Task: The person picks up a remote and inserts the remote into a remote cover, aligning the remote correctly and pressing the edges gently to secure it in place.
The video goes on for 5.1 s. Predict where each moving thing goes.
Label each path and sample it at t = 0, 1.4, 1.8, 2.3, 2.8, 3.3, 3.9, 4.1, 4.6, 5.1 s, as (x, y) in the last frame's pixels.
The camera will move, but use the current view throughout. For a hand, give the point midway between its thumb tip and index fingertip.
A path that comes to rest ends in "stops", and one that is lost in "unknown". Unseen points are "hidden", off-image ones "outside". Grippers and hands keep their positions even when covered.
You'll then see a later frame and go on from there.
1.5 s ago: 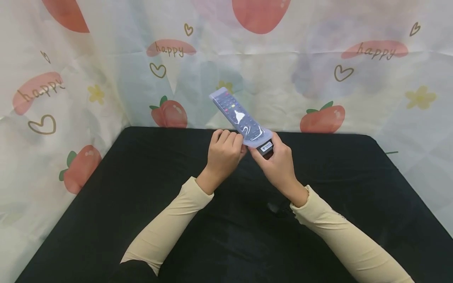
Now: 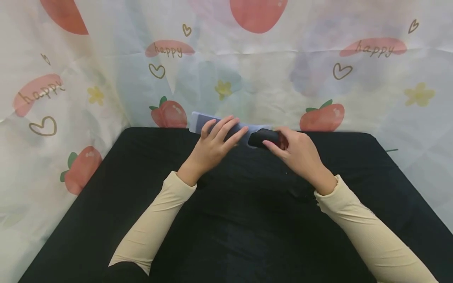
black remote control: (242, 134) (249, 115) (246, 113) (248, 112) (247, 115) (242, 119) (242, 122) (242, 127) (240, 128) (239, 131)
translucent blue remote cover: (233, 131) (241, 104) (236, 104) (243, 101) (242, 104) (233, 112) (235, 118) (235, 125) (232, 126) (231, 129)
left hand: (250, 133) (254, 133) (252, 133) (249, 133) (250, 138) (256, 140) (258, 143) (257, 145) stops
right hand: (275, 144) (274, 142) (274, 142) (271, 149) (271, 151) (267, 134) stops

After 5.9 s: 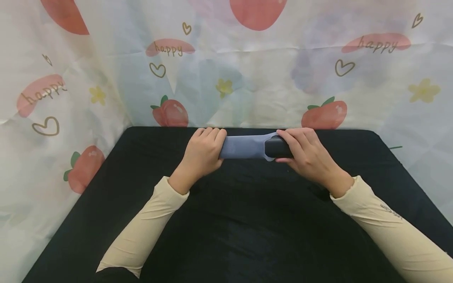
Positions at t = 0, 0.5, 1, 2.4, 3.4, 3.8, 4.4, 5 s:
black remote control: (249, 147) (249, 155) (248, 157) (248, 148) (250, 139) (251, 135) (248, 138) (250, 145)
translucent blue remote cover: (242, 147) (244, 154) (244, 157) (244, 148) (246, 140) (246, 135) (245, 138) (248, 145)
left hand: (231, 142) (231, 149) (235, 155) (254, 144) (247, 142) (247, 137) (244, 142) (245, 145)
right hand: (286, 145) (282, 153) (276, 156) (280, 148) (279, 148) (280, 143) (287, 145) (285, 146)

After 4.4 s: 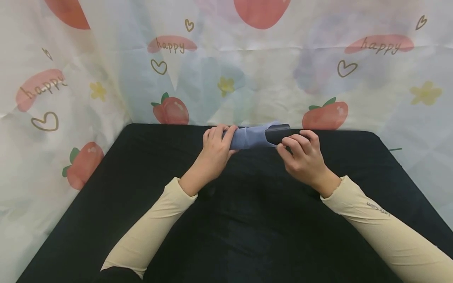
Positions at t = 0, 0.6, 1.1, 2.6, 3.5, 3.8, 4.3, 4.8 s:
black remote control: (249, 138) (251, 144) (249, 155) (240, 152) (245, 149) (245, 150) (244, 148) (239, 156)
translucent blue remote cover: (246, 138) (249, 144) (247, 154) (239, 153) (243, 149) (244, 150) (241, 149) (237, 156)
left hand: (245, 141) (246, 144) (240, 151) (248, 152) (251, 151) (252, 152) (250, 151) (246, 158)
right hand: (289, 145) (287, 146) (285, 147) (279, 160) (290, 152) (294, 152) (282, 159) (285, 169)

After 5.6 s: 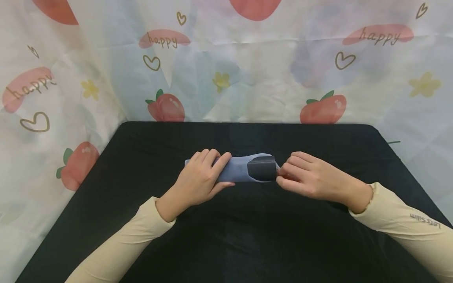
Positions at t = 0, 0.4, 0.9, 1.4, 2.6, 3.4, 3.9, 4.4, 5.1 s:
black remote control: (232, 169) (230, 172) (231, 176) (231, 167) (233, 171) (235, 167) (236, 166) (239, 165) (244, 165)
translucent blue remote cover: (232, 169) (231, 172) (232, 176) (232, 168) (233, 171) (235, 167) (236, 166) (239, 165) (244, 165)
left hand: (240, 169) (239, 172) (239, 177) (240, 167) (243, 169) (248, 165) (250, 163) (249, 162) (228, 159)
right hand: (288, 176) (288, 170) (289, 165) (289, 168) (270, 168) (279, 162) (272, 159) (274, 164) (282, 166)

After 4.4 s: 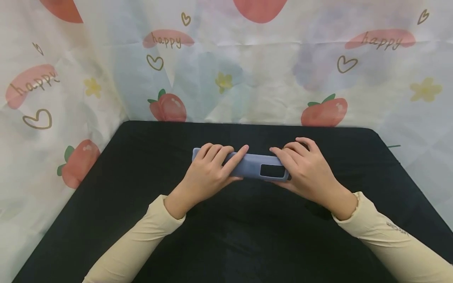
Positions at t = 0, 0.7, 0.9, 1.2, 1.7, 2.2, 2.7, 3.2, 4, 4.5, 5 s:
black remote control: (242, 165) (247, 165) (249, 165) (248, 167) (244, 161) (242, 163) (245, 165) (245, 159) (251, 161) (254, 162) (265, 153)
translucent blue remote cover: (242, 165) (247, 165) (249, 165) (248, 167) (244, 161) (242, 163) (245, 165) (245, 159) (251, 161) (254, 162) (265, 153)
left hand: (252, 162) (231, 160) (234, 160) (239, 163) (237, 157) (231, 157) (234, 159) (236, 158) (239, 156) (241, 155) (234, 153)
right hand: (277, 165) (285, 167) (285, 168) (281, 169) (271, 162) (275, 154) (283, 155) (279, 162) (287, 167) (282, 163) (295, 154)

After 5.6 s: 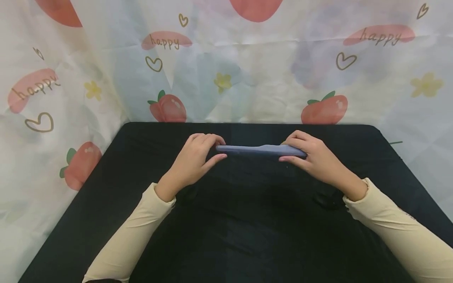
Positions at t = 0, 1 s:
black remote control: (261, 152) (266, 132)
translucent blue remote cover: (261, 151) (266, 132)
left hand: (233, 151) (252, 126)
right hand: (288, 155) (291, 137)

